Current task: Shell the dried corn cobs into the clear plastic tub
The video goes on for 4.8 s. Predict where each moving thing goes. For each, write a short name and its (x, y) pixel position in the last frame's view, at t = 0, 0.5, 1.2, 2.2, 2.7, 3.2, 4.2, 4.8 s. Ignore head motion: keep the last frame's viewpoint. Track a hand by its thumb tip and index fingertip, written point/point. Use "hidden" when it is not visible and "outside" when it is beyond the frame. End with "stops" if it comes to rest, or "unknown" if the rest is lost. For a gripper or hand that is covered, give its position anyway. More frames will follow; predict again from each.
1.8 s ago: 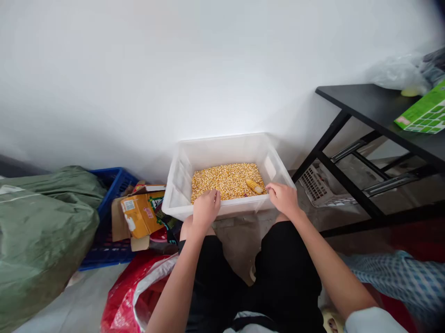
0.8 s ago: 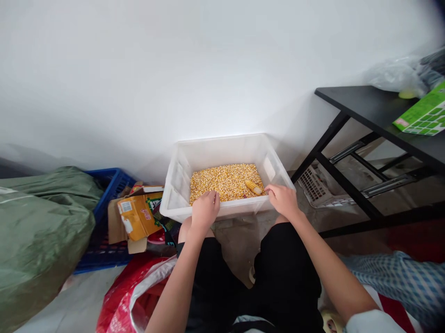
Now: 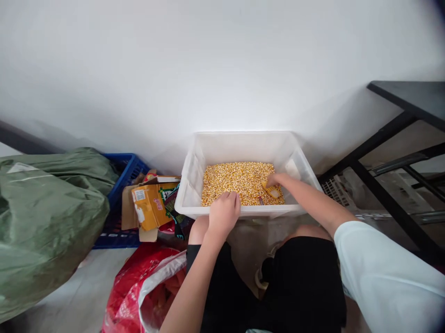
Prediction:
yellow dried corn cob: (271, 190) (270, 192) (266, 163) (262, 169) (263, 169) (258, 170) stops
left hand: (237, 197)/(235, 204) (237, 196)/(235, 205) (262, 160)/(259, 153) (259, 163)/(260, 165) (263, 163)/(263, 163) (260, 163)/(260, 163) (257, 162)/(258, 160) (259, 164)/(258, 164)
right hand: (260, 184)/(266, 183) (264, 193)/(264, 186) (269, 162)/(266, 163) (265, 170)/(269, 168) (261, 167)/(260, 169) (258, 166)/(252, 167) (256, 167)/(250, 164) (255, 170)/(250, 168)

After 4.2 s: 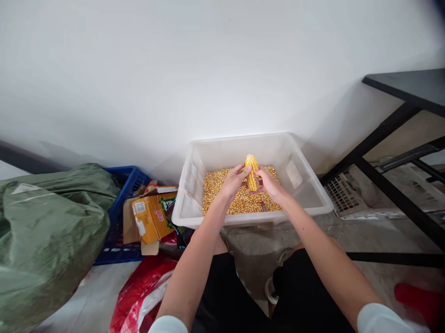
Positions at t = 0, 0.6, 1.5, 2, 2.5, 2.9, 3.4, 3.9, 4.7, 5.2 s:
right hand: (254, 172)/(248, 169) (254, 175)/(248, 173) (253, 173)/(248, 172) (252, 172)/(245, 170) (251, 171)/(250, 179) (252, 172)/(253, 182) (252, 167)/(249, 177) (254, 170)/(250, 179) stops

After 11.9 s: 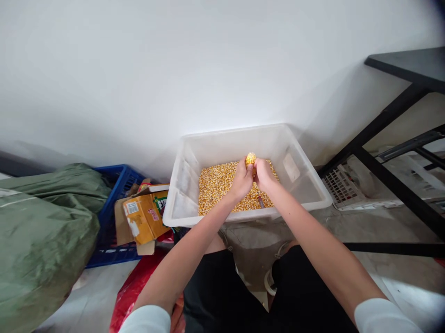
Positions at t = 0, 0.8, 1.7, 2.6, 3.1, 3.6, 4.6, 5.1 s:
left hand: (252, 163)/(254, 158) (250, 162)/(252, 158) (249, 162)/(248, 154) stops

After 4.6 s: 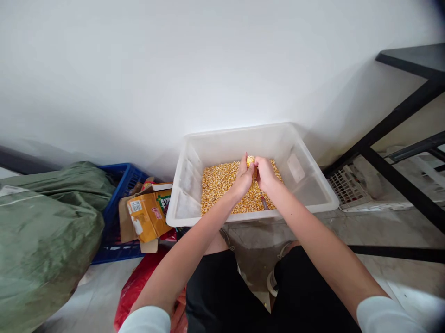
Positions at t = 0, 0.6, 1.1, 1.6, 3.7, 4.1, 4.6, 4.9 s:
left hand: (254, 162)/(247, 152) (253, 162)/(250, 152) (253, 162)/(250, 151) (256, 163)/(252, 152) (246, 156)/(246, 159) (253, 161)/(253, 158) (255, 165)/(257, 159) (256, 166)/(258, 159)

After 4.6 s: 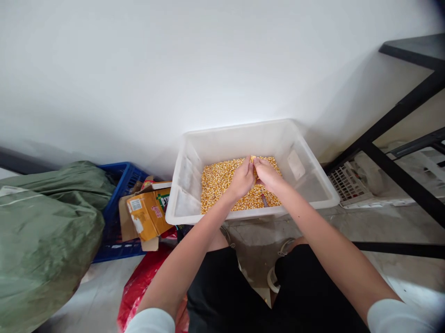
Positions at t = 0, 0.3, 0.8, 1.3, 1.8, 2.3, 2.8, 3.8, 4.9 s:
right hand: (252, 159)/(246, 163) (253, 158)/(249, 162) (254, 154)/(251, 159) (256, 153)/(256, 156) stops

